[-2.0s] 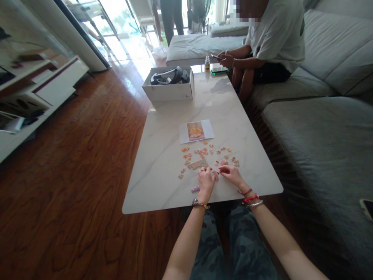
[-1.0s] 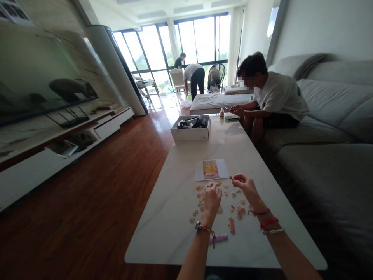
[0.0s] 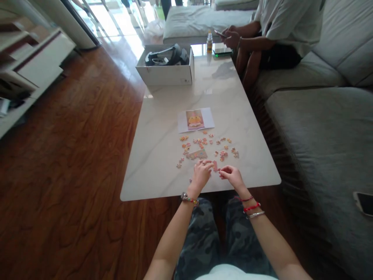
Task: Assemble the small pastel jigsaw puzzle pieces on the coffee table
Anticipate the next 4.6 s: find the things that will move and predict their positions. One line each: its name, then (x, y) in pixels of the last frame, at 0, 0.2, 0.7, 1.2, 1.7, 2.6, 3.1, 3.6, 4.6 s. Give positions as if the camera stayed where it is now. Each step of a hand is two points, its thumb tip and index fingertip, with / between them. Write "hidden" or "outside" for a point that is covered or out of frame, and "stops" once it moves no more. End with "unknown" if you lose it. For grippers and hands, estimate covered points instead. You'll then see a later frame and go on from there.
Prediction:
dark pink puzzle piece: (219, 171) (216, 170) (214, 169) (211, 168) (212, 168) (220, 157) (220, 163) stops
left hand: (209, 171)/(215, 166) (211, 168)/(217, 167) (212, 164)/(214, 162) (210, 168)/(212, 167) (210, 169)/(216, 165) (207, 154)/(209, 151) (209, 159)/(211, 157) (208, 159)/(210, 156) (212, 164)/(210, 160)
right hand: (219, 171)/(221, 172) (217, 172)/(219, 172) (215, 170)/(216, 171) (212, 169)/(213, 171) (212, 170)/(212, 171) (221, 156)/(220, 157) (219, 160)/(220, 160) (216, 156)/(216, 156) (218, 153)/(217, 151)

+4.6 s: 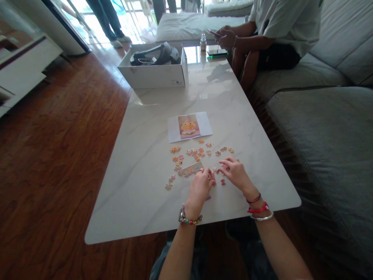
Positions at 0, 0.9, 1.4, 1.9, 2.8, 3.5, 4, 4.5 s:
pink and orange puzzle piece: (219, 170) (209, 170) (210, 171) (216, 164) (219, 167) (210, 172) (216, 169) (212, 175)
left hand: (213, 183)/(211, 177) (212, 182)/(209, 173) (211, 182)/(210, 174) (213, 182)/(212, 178) (213, 182)/(210, 175) (210, 177)/(211, 174) (209, 177)/(211, 174) (207, 178)/(208, 176)
right hand: (220, 168)/(219, 165) (212, 173)/(211, 175) (215, 173)/(212, 174) (221, 165)/(218, 163) (221, 171)/(220, 171) (215, 173)/(212, 174) (217, 171)/(215, 171) (216, 176)/(213, 177)

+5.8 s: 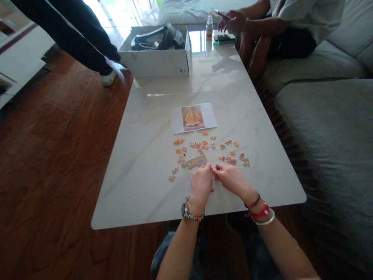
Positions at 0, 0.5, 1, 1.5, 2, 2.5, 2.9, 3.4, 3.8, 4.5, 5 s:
left hand: (211, 170)/(210, 171) (210, 171)/(210, 174) (211, 171)/(210, 174) (211, 171)/(212, 173) (211, 172)/(211, 170) (211, 169)/(213, 168) (219, 168)/(219, 165) (220, 173)/(222, 175) (215, 171)/(216, 166) (217, 172)/(216, 161) (217, 170)/(219, 161)
right hand: (217, 174)/(216, 176) (214, 176)/(212, 177) (217, 176)/(214, 177) (216, 175)/(215, 177) (216, 173)/(214, 173) (216, 173)/(213, 171) (220, 167)/(217, 164) (233, 162)/(231, 158) (222, 160)/(222, 160) (221, 166)/(220, 164) (228, 165)/(224, 163)

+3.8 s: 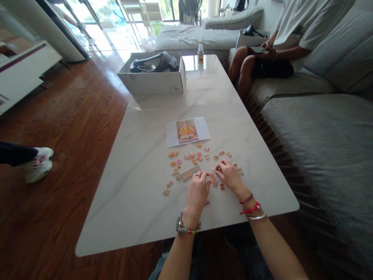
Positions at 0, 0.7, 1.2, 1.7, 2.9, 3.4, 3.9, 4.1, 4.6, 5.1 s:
small pastel puzzle piece: (216, 170) (216, 173) (218, 174) (216, 174) (200, 152) (198, 153) (201, 157) (215, 163) (224, 165) hidden
left hand: (210, 182)/(210, 177) (212, 183)/(210, 172) (212, 182)/(214, 172) (213, 176)/(214, 172) (197, 152)/(197, 152) (196, 154)/(196, 154) (198, 158)/(200, 158) (201, 166)/(203, 165) (210, 168)/(211, 167) (214, 168)/(215, 167)
right hand: (216, 171)/(216, 171) (216, 176)/(215, 175) (222, 175)/(218, 173) (217, 176)/(217, 176) (200, 154)/(199, 156) (199, 156)/(200, 158) (205, 160)/(206, 163) (217, 166)/(217, 169) (225, 166)/(225, 169) (229, 171)/(226, 166)

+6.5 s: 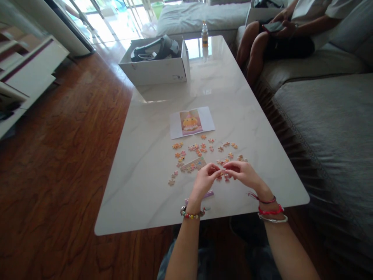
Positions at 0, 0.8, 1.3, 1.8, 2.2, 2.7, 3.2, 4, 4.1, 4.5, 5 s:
left hand: (222, 173)/(220, 173) (213, 173)/(212, 172) (215, 172)/(217, 170) (208, 171)/(211, 171) (208, 171)/(212, 170) (210, 168)/(213, 166) (211, 166)/(214, 165) (208, 170)/(211, 169) stops
right hand: (226, 172)/(224, 170) (222, 171)/(219, 171) (222, 170)/(218, 170) (223, 173)/(219, 172) (227, 169)/(223, 168) (221, 170)/(217, 164) (228, 165)/(225, 162) (224, 175)/(220, 169) (222, 175)/(217, 170) (221, 176)/(215, 172) (227, 175)/(222, 168)

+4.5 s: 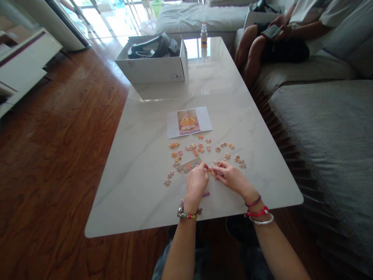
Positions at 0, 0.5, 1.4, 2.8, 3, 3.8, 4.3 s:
pink and cream puzzle piece: hidden hidden (239, 167) (215, 167) (214, 165) (214, 170) (213, 169)
left hand: (206, 171)/(208, 170) (203, 170)/(207, 168) (226, 176)/(228, 176) (213, 170)/(214, 169) (211, 172)/(213, 168) (213, 171)/(213, 171) (210, 173)/(211, 171)
right hand: (217, 176)/(212, 172) (223, 175)/(218, 168) (241, 170)/(239, 168) (218, 171)/(215, 168) (221, 170)/(214, 166) (220, 175)/(215, 175) (219, 176)/(213, 175)

